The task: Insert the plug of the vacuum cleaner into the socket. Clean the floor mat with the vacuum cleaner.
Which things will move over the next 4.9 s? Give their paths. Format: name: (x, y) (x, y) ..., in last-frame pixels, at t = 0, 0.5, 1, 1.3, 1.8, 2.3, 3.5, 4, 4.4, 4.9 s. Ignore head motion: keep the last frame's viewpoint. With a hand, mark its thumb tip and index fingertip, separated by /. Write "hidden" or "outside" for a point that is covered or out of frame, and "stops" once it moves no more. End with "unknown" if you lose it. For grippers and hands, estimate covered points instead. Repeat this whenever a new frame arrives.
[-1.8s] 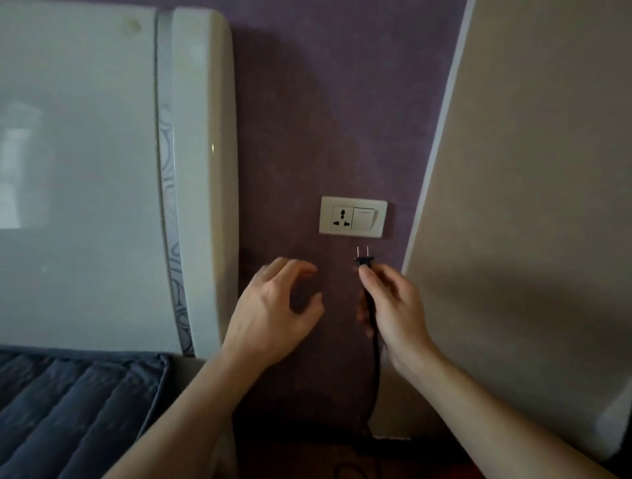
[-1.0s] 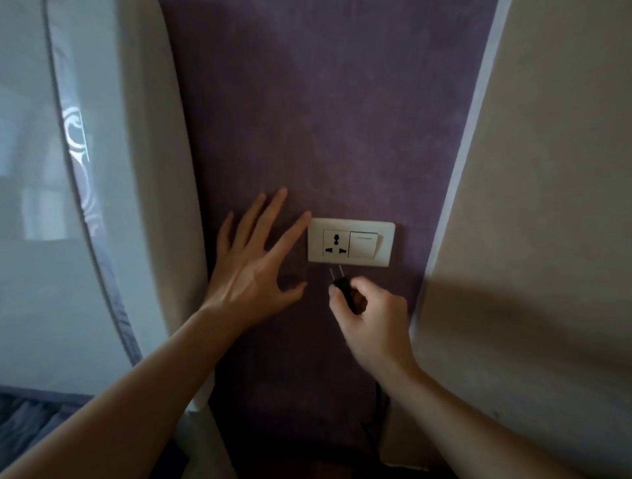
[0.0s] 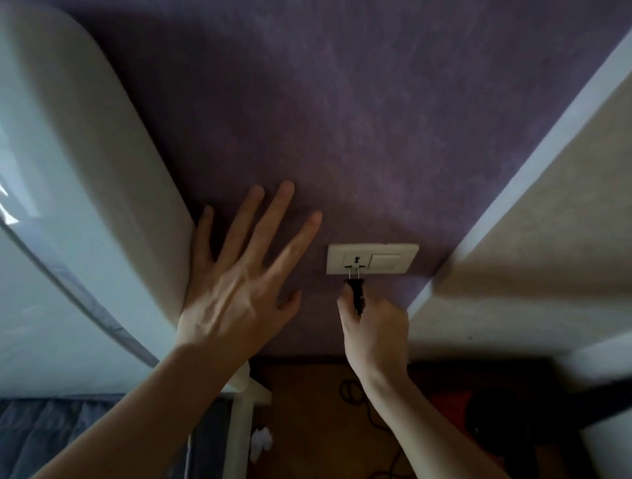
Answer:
black power plug with cord: (355, 288) (355, 279) (354, 273) (355, 270) (354, 271) (359, 273) hidden hidden hidden hidden
vacuum cleaner with black wand and hose: (597, 403) (597, 403) (597, 403) (597, 403) (597, 403) (597, 403) (597, 403) outside outside outside
left hand: (292, 292)/(307, 211) (284, 294)/(305, 216) (283, 294)/(307, 215) (286, 297)/(307, 213) (286, 299)/(306, 214) (310, 334)/(325, 222) outside outside outside unknown
right hand: (346, 287)/(351, 309) (344, 279)/(353, 287) (344, 273)/(350, 287) (346, 269)/(350, 284) (347, 271)/(356, 290) (367, 284)/(380, 286) outside outside outside outside

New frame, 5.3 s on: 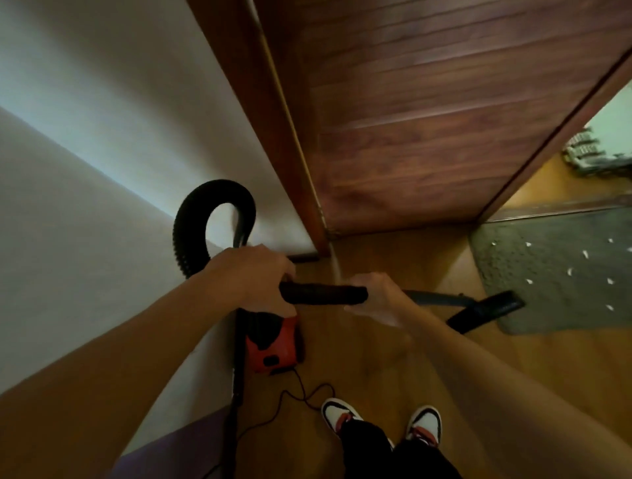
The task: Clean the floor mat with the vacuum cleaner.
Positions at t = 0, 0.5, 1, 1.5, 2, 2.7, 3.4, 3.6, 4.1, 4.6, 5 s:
vacuum cleaner with black wand and hose: (355, 294) (443, 308) (521, 328) (475, 361) (447, 373) (444, 380) (435, 372) (429, 374) (430, 374) (429, 377) (434, 365)
left hand: (297, 312)/(291, 288) (391, 359)/(386, 360) (472, 414)/(474, 417) (436, 429)/(440, 434) (412, 436)/(406, 443) (345, 400)/(347, 408) (282, 413)/(291, 383) (271, 413)/(282, 383) (275, 407)/(286, 377) (324, 403)/(320, 381) (408, 424)/(398, 405)
right hand: (347, 309)/(338, 292) (462, 323)/(478, 296) (482, 347)/(514, 353) (441, 380)/(466, 379) (420, 385)/(441, 381) (407, 401)/(417, 400) (393, 398)/(400, 397) (389, 396)/(395, 393) (390, 397)/(395, 394) (395, 396)/(402, 393) (407, 378)/(425, 382)

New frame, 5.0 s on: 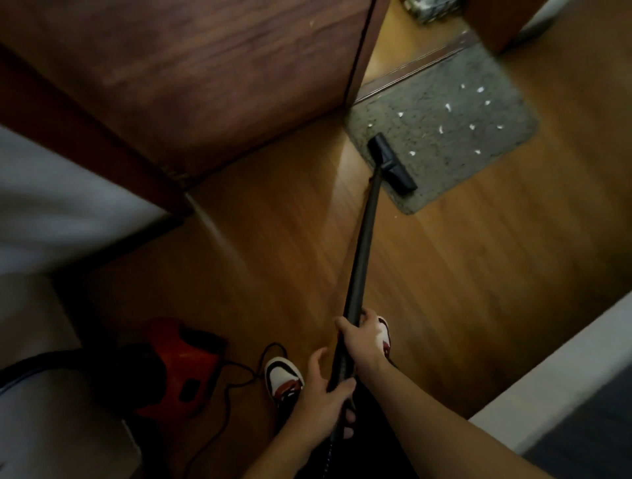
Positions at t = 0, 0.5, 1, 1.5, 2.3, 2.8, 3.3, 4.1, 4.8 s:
vacuum cleaner with black wand and hose: (357, 281) (400, 235) (436, 209) (449, 195) (356, 224) (350, 213) (376, 198) (406, 205) (436, 140)
left hand: (356, 379)/(337, 358) (386, 323)/(382, 319) (434, 287)/(428, 285) (451, 263)/(438, 270) (352, 309)/(344, 321) (350, 299)/(343, 314) (389, 283)/(385, 293) (422, 287)/(416, 296) (450, 202)/(442, 212)
right hand: (335, 317)/(356, 308) (370, 267)/(386, 249) (408, 237)/(419, 226) (420, 225)/(438, 212) (331, 259)/(358, 241) (324, 255)/(345, 238) (350, 241)/(368, 223) (382, 242)/(402, 224) (409, 176)/(417, 166)

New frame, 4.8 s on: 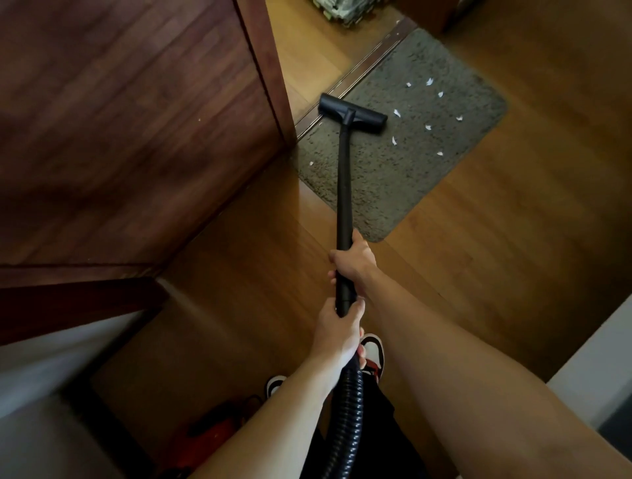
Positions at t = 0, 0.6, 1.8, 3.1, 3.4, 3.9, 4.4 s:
vacuum cleaner with black wand and hose: (345, 217) (325, 265) (358, 313) (377, 323) (377, 311) (373, 309) (367, 311)
left hand: (363, 299)/(360, 306) (333, 363)/(332, 368) (414, 412)/(417, 415) (437, 427)/(429, 427) (441, 407)/(436, 413) (434, 395)/(434, 405) (427, 400)/(426, 408)
right hand: (331, 256)/(342, 237) (308, 305)/(335, 274) (360, 354)/(367, 312) (376, 370)/(383, 324) (375, 350)/(378, 313) (372, 346)/(372, 310) (367, 348)/(371, 311)

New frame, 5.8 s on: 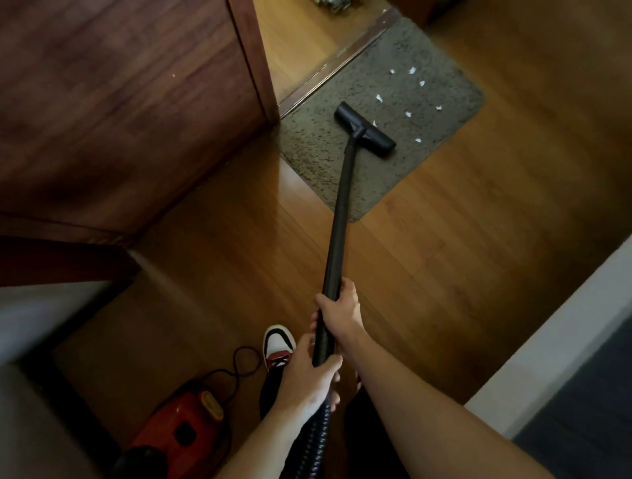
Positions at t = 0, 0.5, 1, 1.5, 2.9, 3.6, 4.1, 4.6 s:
vacuum cleaner with black wand and hose: (336, 257) (314, 232) (349, 200) (371, 154) (332, 240) (392, 211) (410, 193) (357, 232)
left hand: (342, 353)/(336, 341) (293, 334)/(289, 340) (324, 294)/(320, 297) (363, 235)/(358, 239) (311, 335)/(308, 336) (364, 304)/(366, 304) (388, 275)/(387, 276) (325, 324)/(328, 319)
right hand: (316, 298)/(336, 277) (289, 271)/(302, 266) (322, 236)/(342, 222) (347, 194)/(371, 182) (303, 286)/(330, 267) (359, 255)/(386, 243) (378, 232)/(399, 223) (322, 274)/(353, 262)

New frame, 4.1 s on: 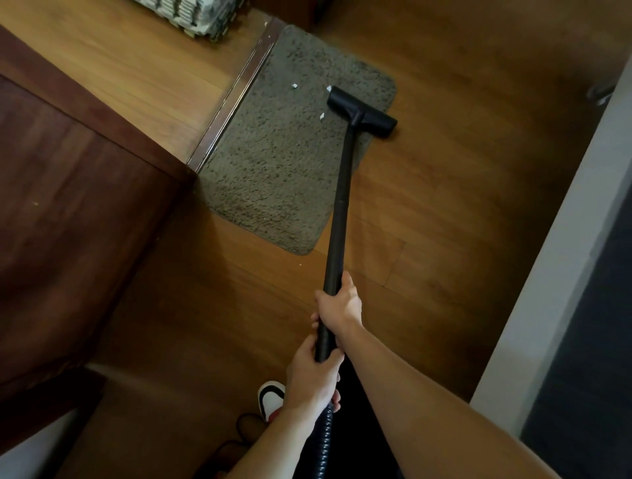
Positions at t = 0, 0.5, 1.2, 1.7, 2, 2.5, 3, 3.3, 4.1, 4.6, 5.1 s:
vacuum cleaner with black wand and hose: (338, 242) (296, 304) (269, 324) (288, 265) (301, 235) (308, 216) (276, 296) (247, 325) (270, 231) (282, 177) (276, 201)
left hand: (340, 348)/(339, 348) (291, 428)/(292, 422) (270, 454)/(272, 460) (297, 376)/(298, 377) (314, 334)/(315, 336) (326, 309)/(324, 312) (283, 415)/(282, 419) (261, 445)/(261, 444) (291, 334)/(290, 338) (304, 263)/(304, 269) (298, 293)/(297, 302)
right hand: (319, 294)/(340, 269) (276, 362)/(306, 329) (256, 382)/(280, 345) (277, 318)/(297, 286) (292, 284)/(308, 259) (300, 264)/(310, 249) (263, 352)/(277, 332) (236, 381)/(256, 360) (265, 290)/(274, 271) (277, 231)/(288, 218) (271, 257)/(283, 240)

